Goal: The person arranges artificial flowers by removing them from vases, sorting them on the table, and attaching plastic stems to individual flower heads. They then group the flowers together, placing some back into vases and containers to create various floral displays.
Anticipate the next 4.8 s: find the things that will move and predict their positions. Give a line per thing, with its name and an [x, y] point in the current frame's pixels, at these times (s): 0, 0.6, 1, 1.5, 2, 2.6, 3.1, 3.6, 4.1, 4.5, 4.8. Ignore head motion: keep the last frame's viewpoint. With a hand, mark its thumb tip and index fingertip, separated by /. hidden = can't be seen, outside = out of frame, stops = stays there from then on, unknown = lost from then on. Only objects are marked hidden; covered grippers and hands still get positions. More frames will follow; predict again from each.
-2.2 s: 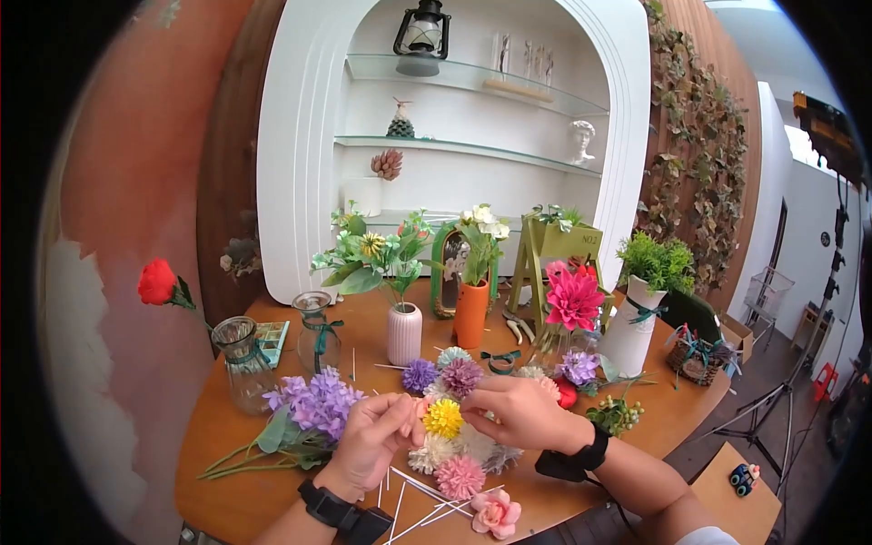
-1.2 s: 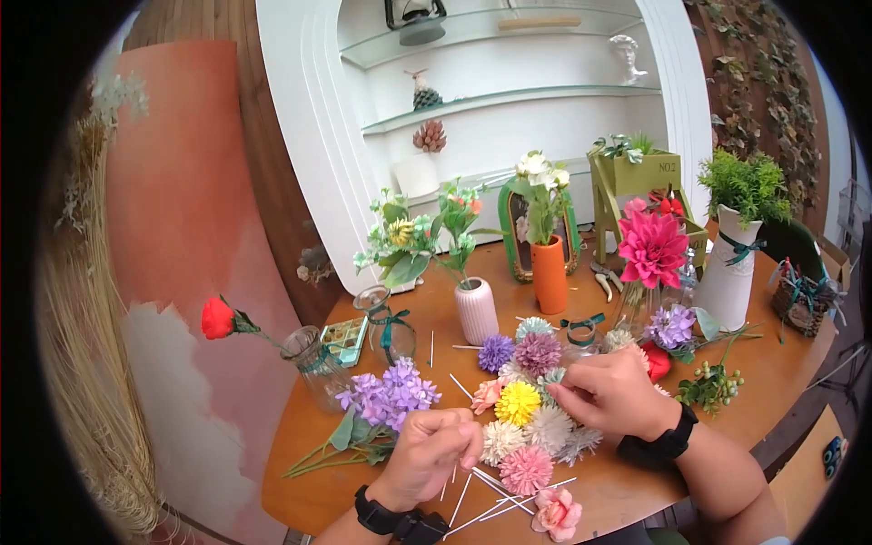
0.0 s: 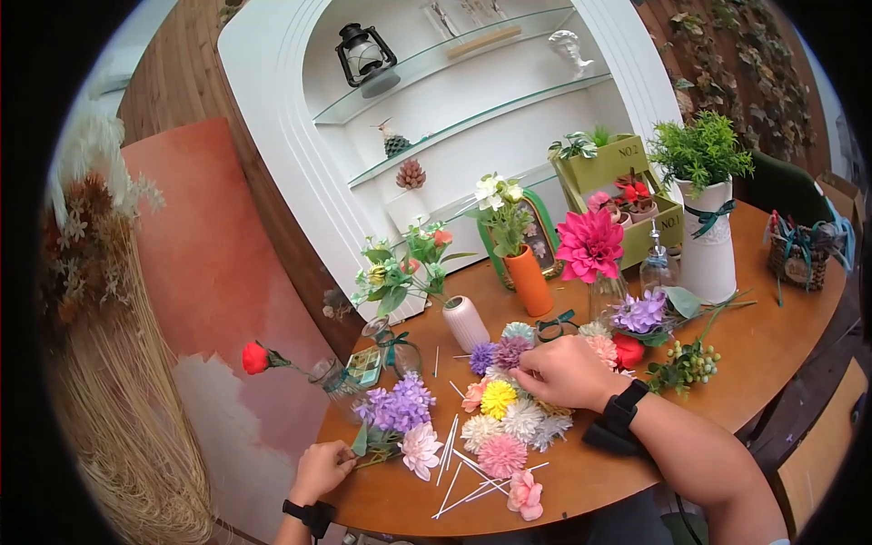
purple hydrangea stem: [391, 411] [393, 410] [367, 373] [322, 294] [410, 251] [418, 269] [423, 255] [432, 250] stops
bunch of red rose, purple flower and green berries: [654, 341] [654, 341] [654, 341] [654, 341] [654, 341] [654, 341] [654, 341] [654, 341] [658, 326] [639, 323] [627, 308]
left hand: [354, 464]/[348, 458] [346, 460]/[339, 455] [329, 440]/[324, 437] [362, 414]/[358, 409] [438, 396]/[436, 385] [435, 401]/[434, 389] [434, 410]/[439, 397] stops
right hand: [520, 375]/[537, 376] [518, 376]/[536, 376] [518, 377]/[536, 377] [518, 378]/[536, 378] [518, 377]/[535, 378] [509, 383]/[528, 383] [594, 314]/[615, 319] [719, 331]/[707, 309] [720, 314]/[720, 304] [705, 326]/[707, 316] [701, 317]/[710, 314]

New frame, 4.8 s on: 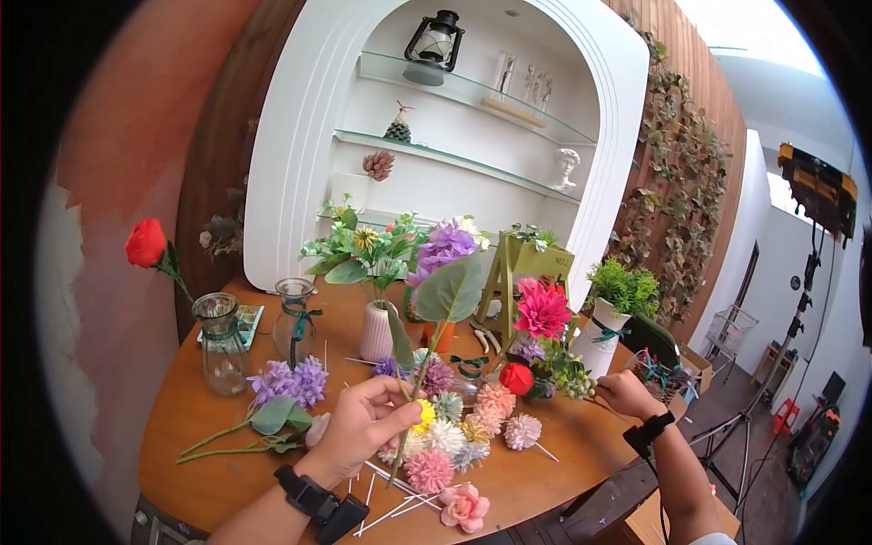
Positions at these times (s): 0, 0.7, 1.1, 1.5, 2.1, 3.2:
purple hydrangea stem: [443, 255] [436, 261] [424, 246] [403, 229] [351, 236] [371, 245]
left hand: [418, 409]/[418, 399] [418, 405]/[421, 394] [415, 404]/[418, 392] [407, 397]/[409, 387] [389, 385]/[384, 363] [401, 399]/[400, 379]
right hand: [595, 392]/[600, 393] [592, 396]/[596, 385] [494, 411]/[500, 398] [489, 385]/[508, 389] [483, 405]/[502, 408] [482, 404]/[507, 409]

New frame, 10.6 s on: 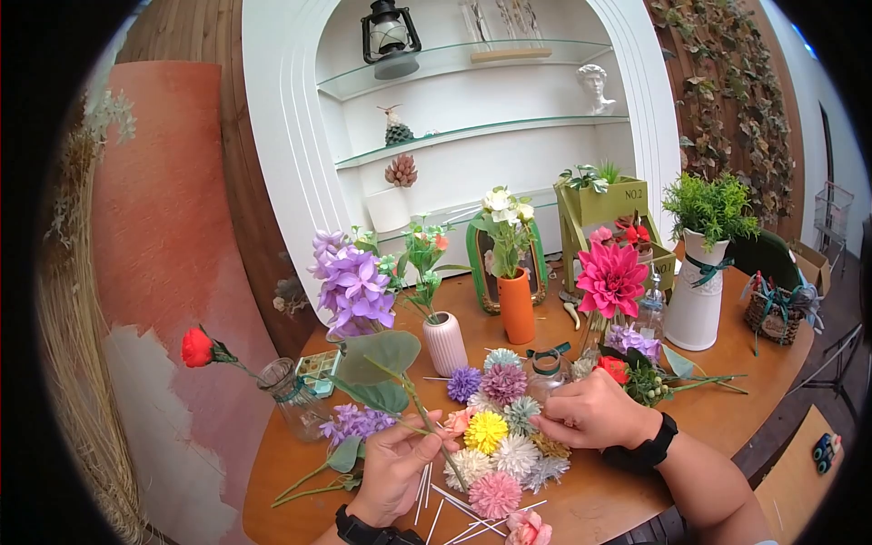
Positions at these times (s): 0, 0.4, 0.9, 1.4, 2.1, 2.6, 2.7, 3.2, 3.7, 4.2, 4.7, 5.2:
purple hydrangea stem: [353, 290] [350, 292] [340, 256] [235, 188] [238, 187] [245, 190] [247, 192] [252, 193] [251, 202] [296, 288] [305, 285] [305, 285]
left hand: [435, 439]/[436, 410] [434, 436]/[433, 407] [404, 427]/[414, 402] [305, 339]/[308, 326] [298, 286]/[294, 277] [302, 279]/[298, 270] [304, 280]/[299, 272] [308, 279]/[304, 273] [309, 284]/[307, 280] [320, 316]/[305, 292] [295, 369]/[308, 368] [307, 479]/[296, 469]
right hand: [538, 421]/[572, 422] [540, 418]/[573, 419] [544, 415]/[578, 415] [549, 414]/[571, 414] stops

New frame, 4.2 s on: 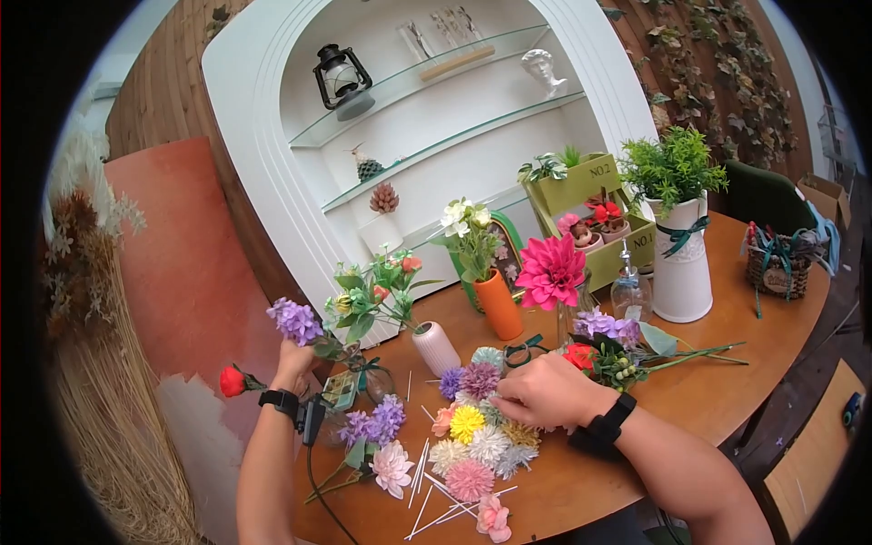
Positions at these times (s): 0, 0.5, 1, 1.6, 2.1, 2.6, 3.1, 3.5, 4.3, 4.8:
purple hydrangea stem: [373, 424] [373, 424] [373, 424] [373, 424] [373, 424] [370, 426] [395, 410] [365, 300] [362, 348] [380, 351]
pale pink dahlia stem: [391, 467] [391, 467] [391, 467] [391, 467] [391, 467] [393, 469] [405, 456] [370, 363] [416, 306] [432, 319]
left hand: [323, 341]/[310, 323] [297, 385]/[304, 383] [325, 474]/[317, 467] [332, 471]/[331, 468] [332, 478]/[328, 473] [341, 496]/[329, 484] [338, 472]/[335, 466] [363, 434]/[358, 430] [432, 440]/[434, 427] [443, 454]/[449, 443]
right hand: [504, 400]/[520, 400] [500, 403]/[520, 402] [498, 400]/[522, 399] [500, 401]/[523, 400] [498, 399]/[525, 399] [496, 400]/[525, 399] [498, 400]/[523, 399] [498, 403]/[520, 401] [454, 469]/[457, 462] [456, 478]/[476, 473]

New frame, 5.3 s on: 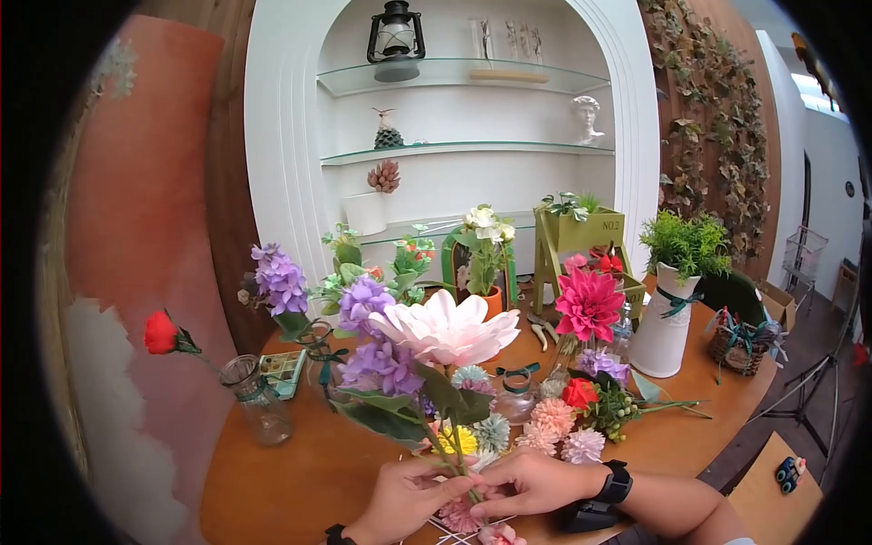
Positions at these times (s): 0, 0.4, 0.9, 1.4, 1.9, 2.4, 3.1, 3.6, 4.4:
purple hydrangea stem: [376, 341] [386, 340] [375, 341] [367, 346] [364, 351] [362, 350] [365, 351] [362, 351] [366, 340]
pale pink dahlia stem: [446, 331] [453, 313] [425, 315] [418, 315] [418, 317] [419, 318] [422, 318] [411, 321] [490, 280]
left hand: [461, 482]/[464, 464] [466, 483]/[476, 461] [464, 482]/[473, 456] [460, 478]/[469, 452] [462, 480]/[469, 453] [464, 480]/[470, 456] [465, 482]/[471, 458] [462, 478]/[466, 451] [453, 471]/[458, 438]
right hand: [478, 512]/[489, 503] [477, 509]/[482, 504] [478, 509]/[487, 503] [478, 495]/[475, 485] [479, 496]/[474, 483] [480, 495]/[474, 483] [478, 496]/[477, 486] [480, 492]/[477, 484] [488, 462]/[490, 450]

